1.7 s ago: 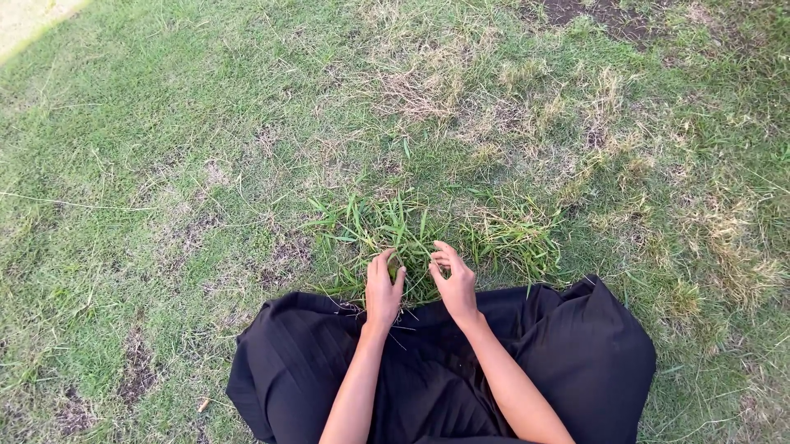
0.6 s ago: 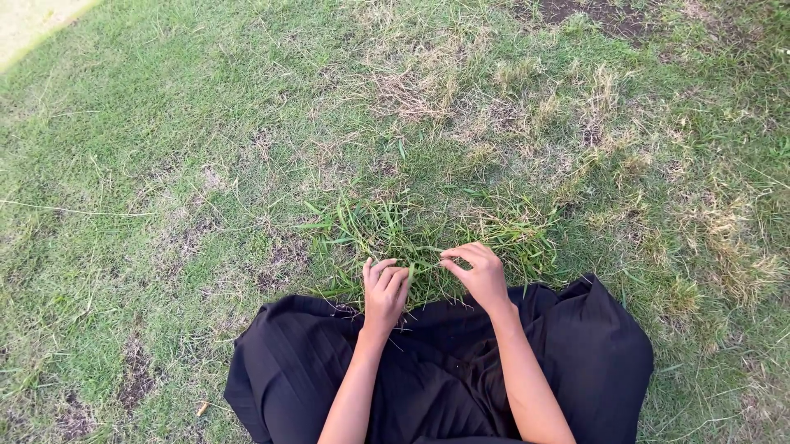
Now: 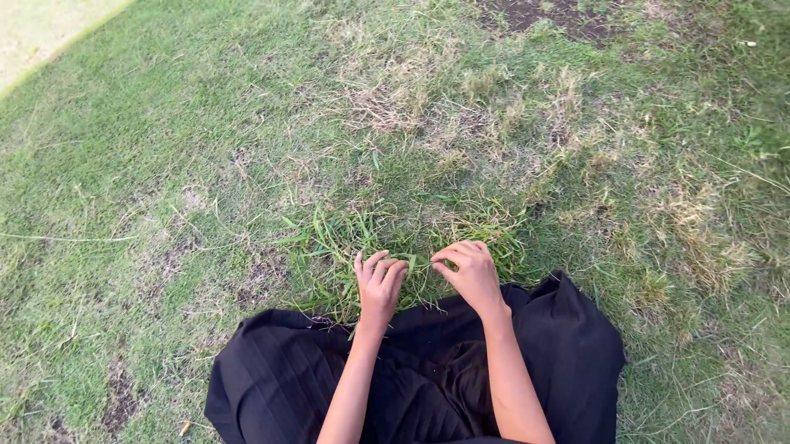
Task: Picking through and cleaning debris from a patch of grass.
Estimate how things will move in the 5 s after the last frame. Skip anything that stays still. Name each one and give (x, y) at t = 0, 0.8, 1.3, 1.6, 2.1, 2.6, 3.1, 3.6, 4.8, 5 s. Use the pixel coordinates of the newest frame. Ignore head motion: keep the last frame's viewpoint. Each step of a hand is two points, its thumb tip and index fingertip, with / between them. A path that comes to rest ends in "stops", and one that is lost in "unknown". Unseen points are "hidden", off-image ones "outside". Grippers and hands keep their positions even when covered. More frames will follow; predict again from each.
leafy green grass sprig: (417, 261) (470, 240) (486, 232) (492, 231) (497, 231) (492, 228) (492, 228) (492, 228) hidden hidden
left hand: (405, 269)/(404, 263) (457, 245)/(460, 236) (471, 252)/(478, 239) (474, 250)/(476, 234) (473, 248)/(475, 235) (446, 243)/(446, 227) (435, 241)/(435, 229) (453, 243)/(452, 233) (466, 254)/(465, 242) (473, 256)/(473, 242)
right hand: (434, 266)/(436, 260) (483, 244)/(488, 238) (500, 242)/(505, 238) (507, 243)/(511, 239) (510, 240)/(517, 233) (461, 250)/(467, 237) (456, 250)/(461, 234) (459, 245)/(459, 238) (493, 230)/(524, 208) (495, 233)/(506, 215)

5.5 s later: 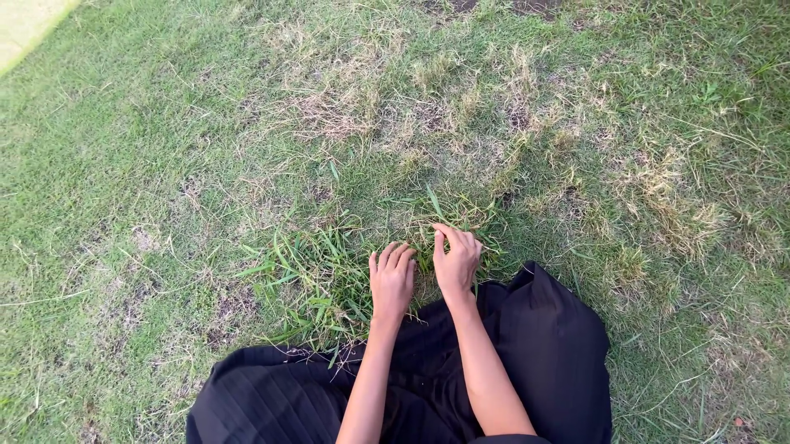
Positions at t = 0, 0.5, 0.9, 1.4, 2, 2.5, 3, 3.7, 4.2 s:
thin grass stem: hidden hidden hidden hidden hidden hidden (339, 301) (339, 293) (343, 285)
left hand: (412, 261)/(410, 249) (382, 275)/(379, 263) (353, 286)/(351, 272) (322, 315)/(317, 297) (323, 314)/(313, 297) (340, 309)/(331, 290) (336, 304)/(334, 300) (322, 303)/(318, 298) (322, 299)/(321, 294)
right hand: (437, 232)/(435, 224) (392, 253)/(389, 246) (360, 269)/(357, 263) (334, 294)/(331, 283) (342, 309)/(347, 271) (352, 308)/(347, 291) (345, 305)/(345, 298) (357, 289)/(358, 284) (360, 275)/(362, 271)

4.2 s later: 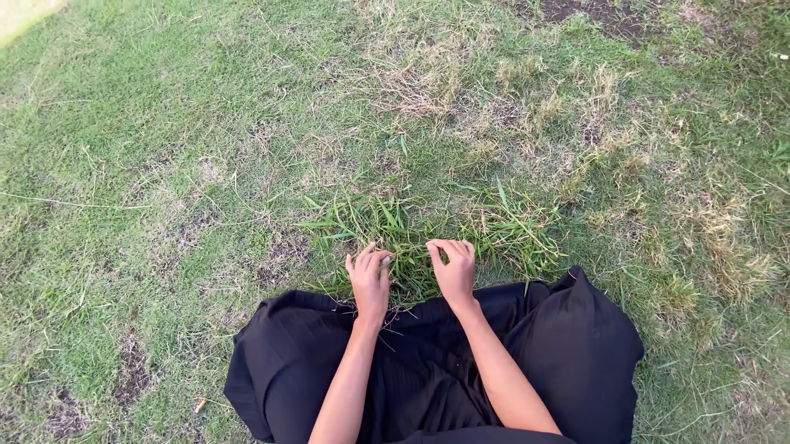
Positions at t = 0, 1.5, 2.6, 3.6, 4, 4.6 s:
left hand: (387, 261)/(388, 256) (400, 266)/(400, 260) (402, 267)/(401, 257) (398, 263)/(395, 258) (390, 262)/(390, 257) (380, 262)/(377, 258)
right hand: (430, 246)/(431, 243) (431, 249)/(432, 235) (415, 266)/(417, 259) (439, 243)/(441, 238) (430, 244)/(434, 241) (409, 273)/(410, 252)

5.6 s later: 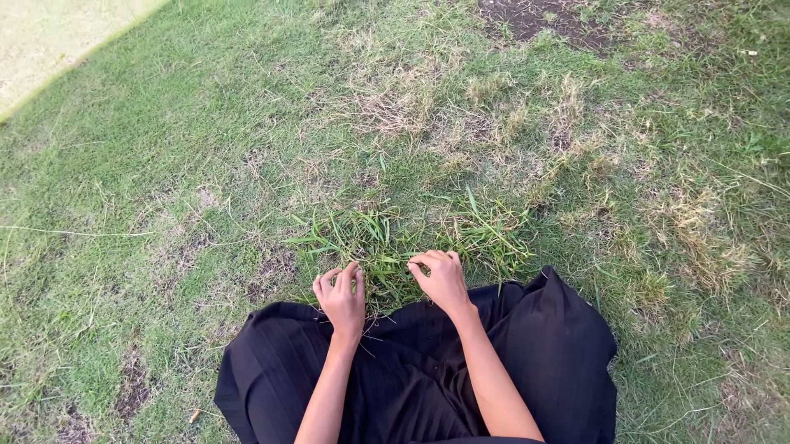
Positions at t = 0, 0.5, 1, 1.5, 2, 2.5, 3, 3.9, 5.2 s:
thin grass stem: (388, 261) (418, 257) (480, 245) (522, 247) (536, 251) hidden hidden hidden hidden
left hand: (360, 270)/(354, 263) (390, 266)/(384, 261) (426, 252)/(416, 247) (468, 242)/(461, 240) (484, 237)/(479, 234) (482, 238)/(477, 234) (452, 235)/(448, 232) (358, 266)/(355, 262) (375, 293)/(359, 273)
right hand: (411, 266)/(412, 264) (442, 255)/(442, 254) (487, 245)/(488, 240) (530, 240)/(529, 235) (541, 244)/(544, 234) (538, 244)/(557, 228) (502, 240)/(518, 219) (409, 261)/(411, 239) (382, 303)/(377, 274)

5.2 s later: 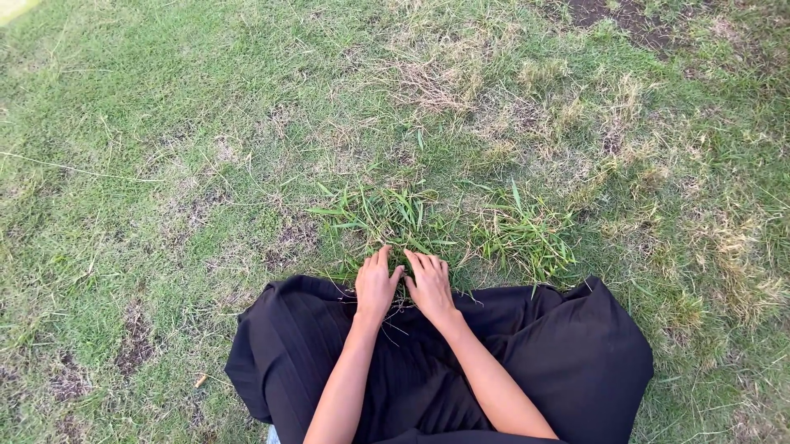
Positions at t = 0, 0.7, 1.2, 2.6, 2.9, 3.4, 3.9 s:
left hand: (402, 267)/(387, 246) (400, 260)/(398, 257) (401, 260)/(398, 255) (406, 259)/(405, 246) (407, 258)/(404, 245) (415, 261)/(407, 240) (417, 259)/(401, 237)
right hand: (407, 279)/(406, 249) (417, 262)/(415, 255) (431, 251)/(432, 245) (413, 263)/(414, 254) (422, 256)/(423, 250) (441, 243)/(445, 240) (431, 252)/(435, 238)

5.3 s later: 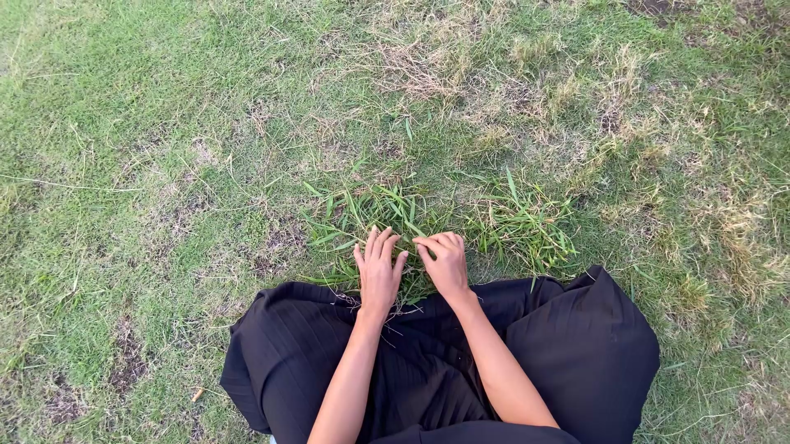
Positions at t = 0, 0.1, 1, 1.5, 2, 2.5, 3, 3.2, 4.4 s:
left hand: (405, 252)/(396, 237) (407, 255)/(398, 239) (407, 252)/(400, 239) (407, 255)/(406, 247) (402, 254)/(401, 248) (402, 253)/(403, 248) (406, 256)/(406, 248) (407, 257)/(407, 249) (414, 258)/(416, 234)
right hand: (417, 246)/(416, 239) (421, 243)/(420, 236) (425, 241)/(421, 233) (427, 240)/(422, 229) (422, 245)/(424, 236) (431, 242)/(432, 229) (419, 247)/(432, 227) (417, 254)/(424, 236) (421, 253)/(425, 245)

